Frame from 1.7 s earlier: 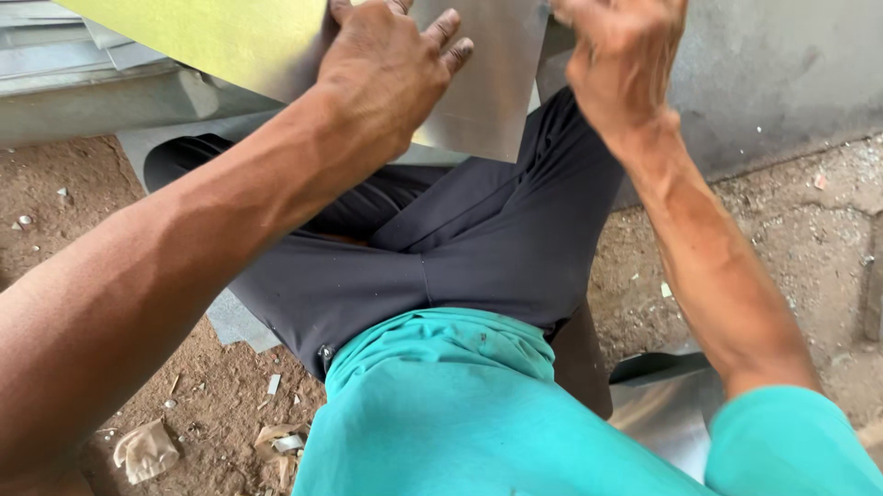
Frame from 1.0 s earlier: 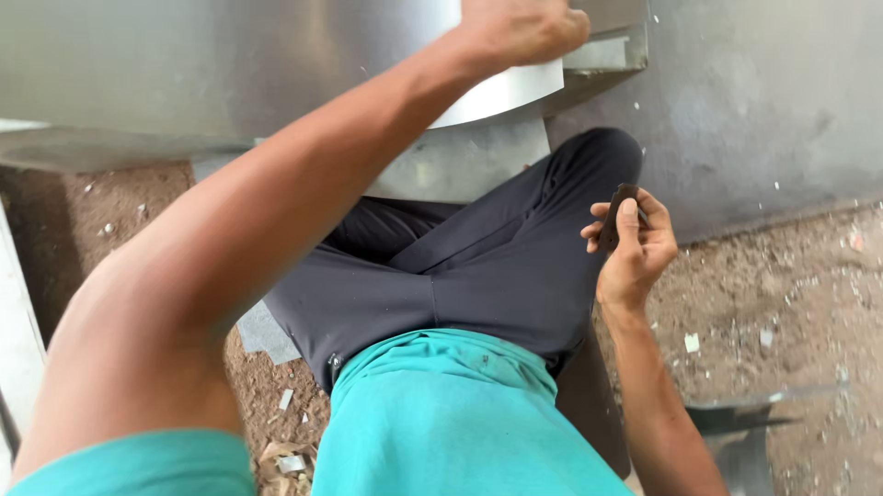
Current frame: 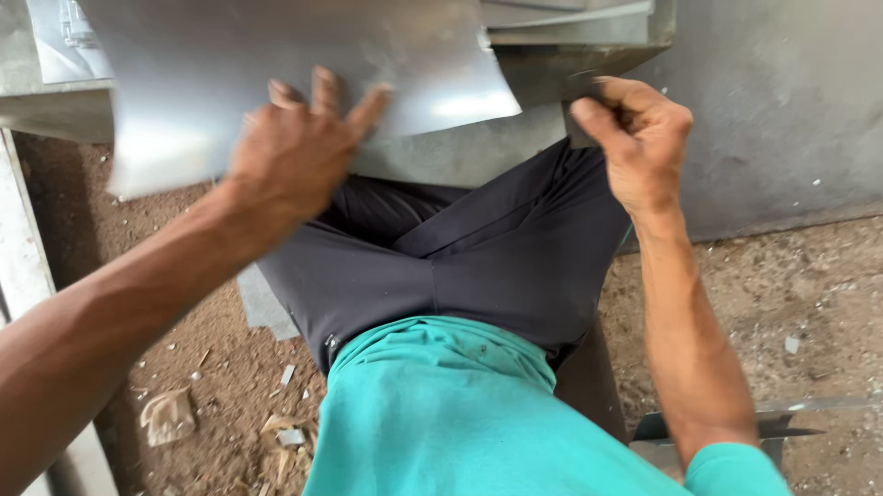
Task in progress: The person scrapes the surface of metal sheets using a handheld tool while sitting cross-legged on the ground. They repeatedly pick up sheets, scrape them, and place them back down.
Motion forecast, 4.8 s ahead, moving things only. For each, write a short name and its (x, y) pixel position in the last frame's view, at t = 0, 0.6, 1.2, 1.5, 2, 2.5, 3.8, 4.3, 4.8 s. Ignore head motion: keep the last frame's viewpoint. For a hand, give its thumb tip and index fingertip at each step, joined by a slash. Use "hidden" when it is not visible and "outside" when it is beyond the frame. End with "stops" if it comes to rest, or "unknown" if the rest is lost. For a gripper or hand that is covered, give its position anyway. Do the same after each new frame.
small dark metal scraping tool: (581, 110) (475, 147) (501, 179) (443, 176) (518, 185) (477, 202) (542, 184) (580, 175) (596, 147)
thin shiny metal sheet: (297, 69) (288, 86) (291, 103) (285, 110) (288, 111) (294, 117) (246, 66) (240, 61) (224, 52)
left hand: (324, 130)/(382, 79) (319, 155)/(375, 97) (325, 164)/(381, 112) (319, 170)/(378, 120) (317, 163)/(380, 120) (317, 163)/(385, 118) (211, 156)/(314, 151) (35, 52)/(140, 5) (373, 212)/(421, 79)
right hand: (576, 104)/(577, 83) (498, 108)/(479, 109) (502, 183)/(508, 174) (429, 151)/(436, 143) (524, 195)/(519, 180) (442, 195)/(449, 189) (531, 184)/(529, 177) (585, 157)/(577, 152) (597, 133)/(601, 114)

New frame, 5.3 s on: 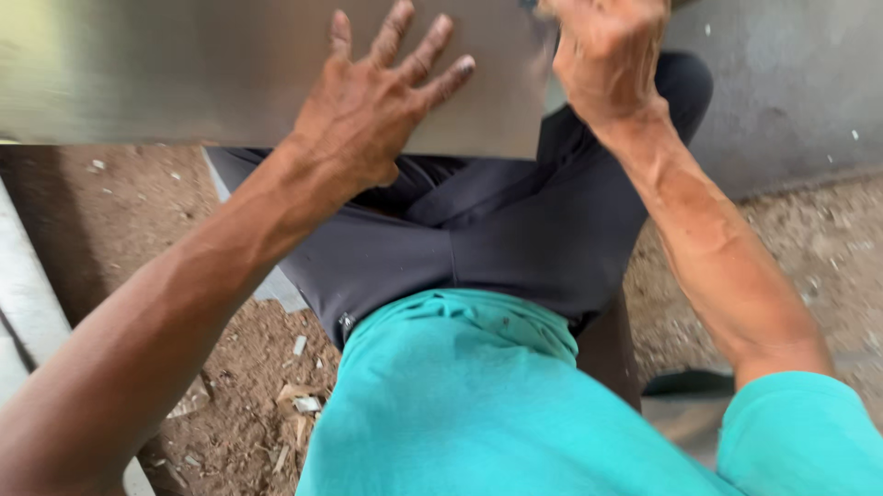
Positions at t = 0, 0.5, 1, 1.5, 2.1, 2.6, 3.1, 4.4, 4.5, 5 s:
small dark metal scraping tool: (535, 6) (534, 171) (606, 121) (683, 147) (656, 153) (558, 33) (653, 125) outside outside (457, 54)
thin shiny metal sheet: (255, 66) (288, 77) (317, 90) (331, 86) (315, 79) (317, 54) outside (259, 40) (252, 54) (256, 82)
left hand: (382, 165)/(469, 67) (402, 175)/(484, 66) (432, 155)/(514, 47) (435, 151)/(513, 56) (424, 122)/(519, 43) (368, 149)/(469, 65) (599, 22)/outside (323, 115)/(382, 44) (328, 129)/(383, 59) (340, 153)/(392, 75)
right hand: (552, 7)/(534, 6) (562, 109)/(538, 100) (575, 121)/(581, 104) (681, 151)/(672, 128) (617, 129)/(628, 121) (578, 51)/(549, 40) (639, 121)/(642, 106) (481, 10)/outside outside (474, 57)/(456, 55)

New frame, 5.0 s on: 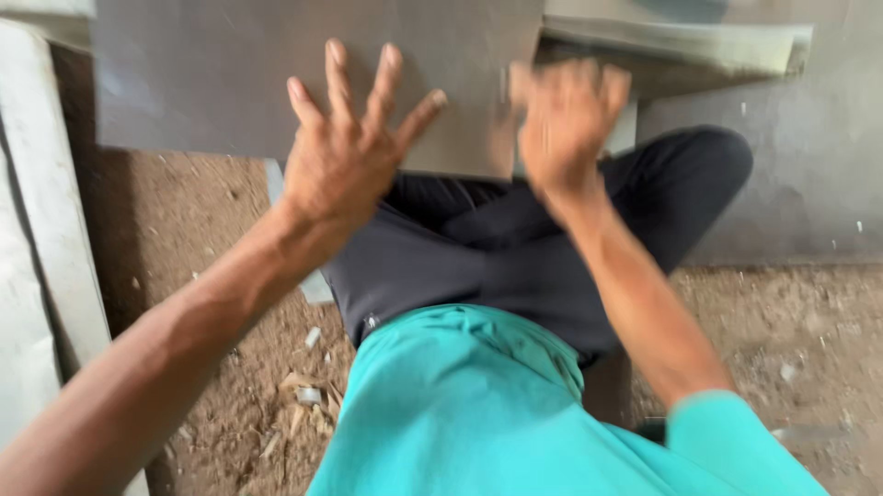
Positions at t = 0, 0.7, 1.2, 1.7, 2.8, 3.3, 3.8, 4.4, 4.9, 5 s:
small dark metal scraping tool: (508, 85) (582, 112) (673, 130) (566, 164) (514, 37) (536, 200) (547, 116) (613, 459) (524, 446) (497, 427)
thin shiny metal sheet: (310, 76) (361, 42) (368, 43) (363, 51) (304, 79) (285, 72) (296, 2) (801, 297) outside outside
left hand: (374, 156)/(439, 92) (430, 132)/(495, 61) (434, 138)/(504, 69) (433, 141)/(501, 67) (350, 127)/(412, 86) (348, 126)/(412, 84) (278, 244)/(292, 223) (510, 138)/(534, 120) (735, 416)/(759, 411) (676, 381)/(698, 379)
right hand: (523, 91)/(507, 86) (579, 115)/(584, 102) (660, 101)/(658, 93) (536, 150)/(545, 143) (528, 46)/(518, 40) (522, 191)/(516, 194) (503, 139)/(509, 109) (582, 413)/(595, 415) (562, 449)/(545, 412) (539, 412)/(507, 376)

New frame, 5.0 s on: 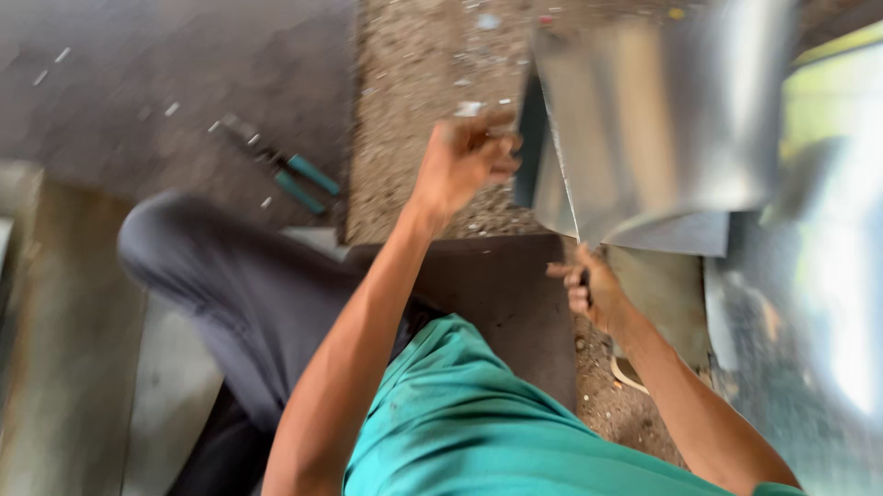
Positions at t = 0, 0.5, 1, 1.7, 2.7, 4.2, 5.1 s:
small dark metal scraping tool: (585, 278) (311, 208) (297, 168) (150, 172) (336, 209) (350, 76) (198, 123)
thin shiny metal sheet: (655, 117) (510, 235) stops
thin shiny metal sheet: outside outside outside (113, 415) (159, 402) (206, 385) (175, 352)
left hand: (516, 127)/(520, 97) outside outside (288, 343)/(195, 250) (295, 325)/(208, 231) (288, 287)/(211, 206) (222, 344)/(193, 257)
right hand: (571, 234)/(535, 260) (299, 221)/(283, 232) (288, 171)/(271, 180) (155, 156)/(144, 166) (329, 200)/(315, 208) (350, 70)/(332, 64) (239, 121)/(222, 129)

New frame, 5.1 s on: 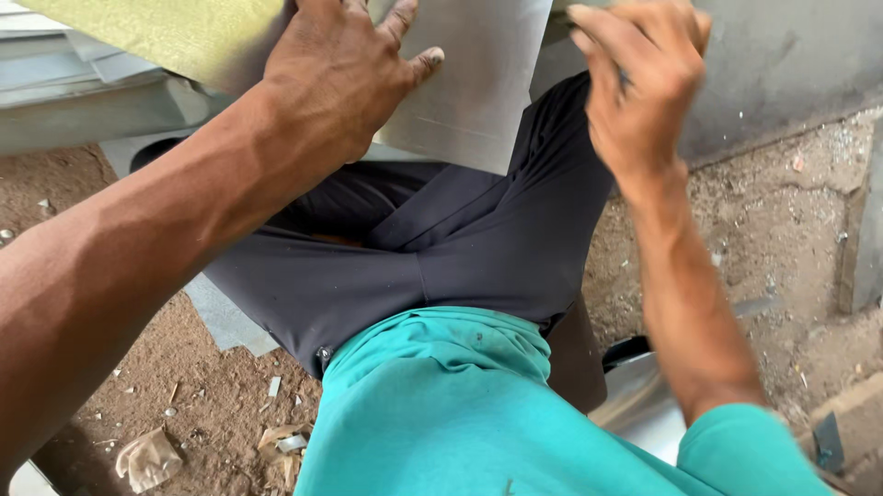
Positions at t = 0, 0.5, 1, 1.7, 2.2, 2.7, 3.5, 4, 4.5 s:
small dark metal scraping tool: (586, 30) (497, 215) (566, 172) (481, 38) (444, 136) (483, 208) (472, 163) (534, 183) (468, 197)
thin shiny metal sheet: (331, 48) (300, 32) outside (226, 36) (227, 46) (298, 52) (259, 48) (280, 49) (274, 53)
left hand: (360, 98)/(443, 47) (344, 127)/(439, 44) outside (302, 138)/(349, 79) (314, 149)/(355, 92) (344, 151)/(407, 71) (333, 131)/(405, 82) (329, 132)/(415, 79) (328, 140)/(402, 90)
right hand: (593, 66)/(586, 54) (512, 213)/(498, 209) (585, 150)/(555, 143) (488, 52)/(491, 35) (466, 112)/(445, 109) (480, 220)/(478, 217) (451, 161)/(452, 166) (536, 207)/(528, 191) (455, 183)/(462, 168)

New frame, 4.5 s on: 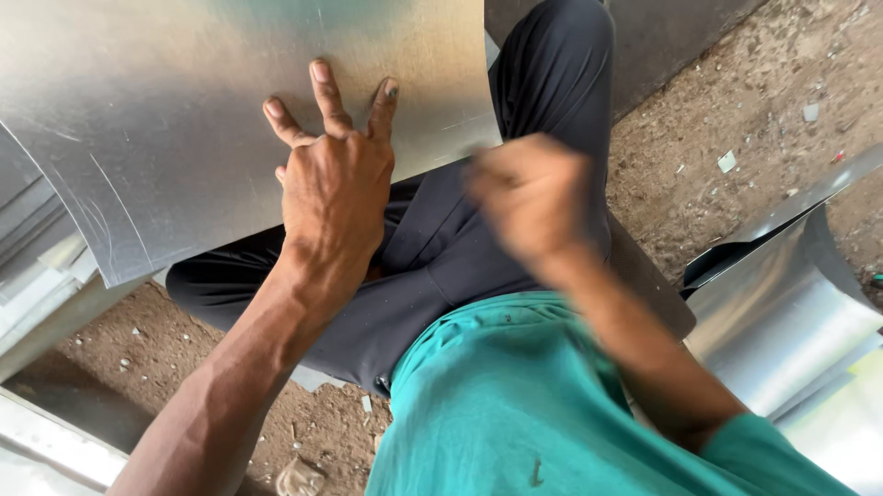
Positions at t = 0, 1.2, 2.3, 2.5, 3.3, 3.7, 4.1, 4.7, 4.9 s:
small dark metal scraping tool: (483, 172) (589, 122) outside (495, 228) (633, 33) (568, 85) (559, 88) (530, 58) outside
thin shiny metal sheet: (255, 110) (195, 44) (210, 157) (224, 149) (271, 159) (270, 167) (279, 164) (228, 148) (227, 148)
left hand: (337, 164)/(383, 85) outside/(37, 118) (377, 180)/(396, 43) (397, 160)/(417, 16) (413, 147)/(428, 13) (409, 144)/(434, 12) (414, 139)/(442, 8) (332, 150)/(391, 63) (317, 164)/(381, 63)
right hand: (465, 163)/(466, 146) (590, 117)/(583, 103) outside (510, 193)/(491, 198) (610, 6)/outside (566, 91)/(572, 71) (555, 89)/(560, 71) (529, 45)/(532, 26) outside

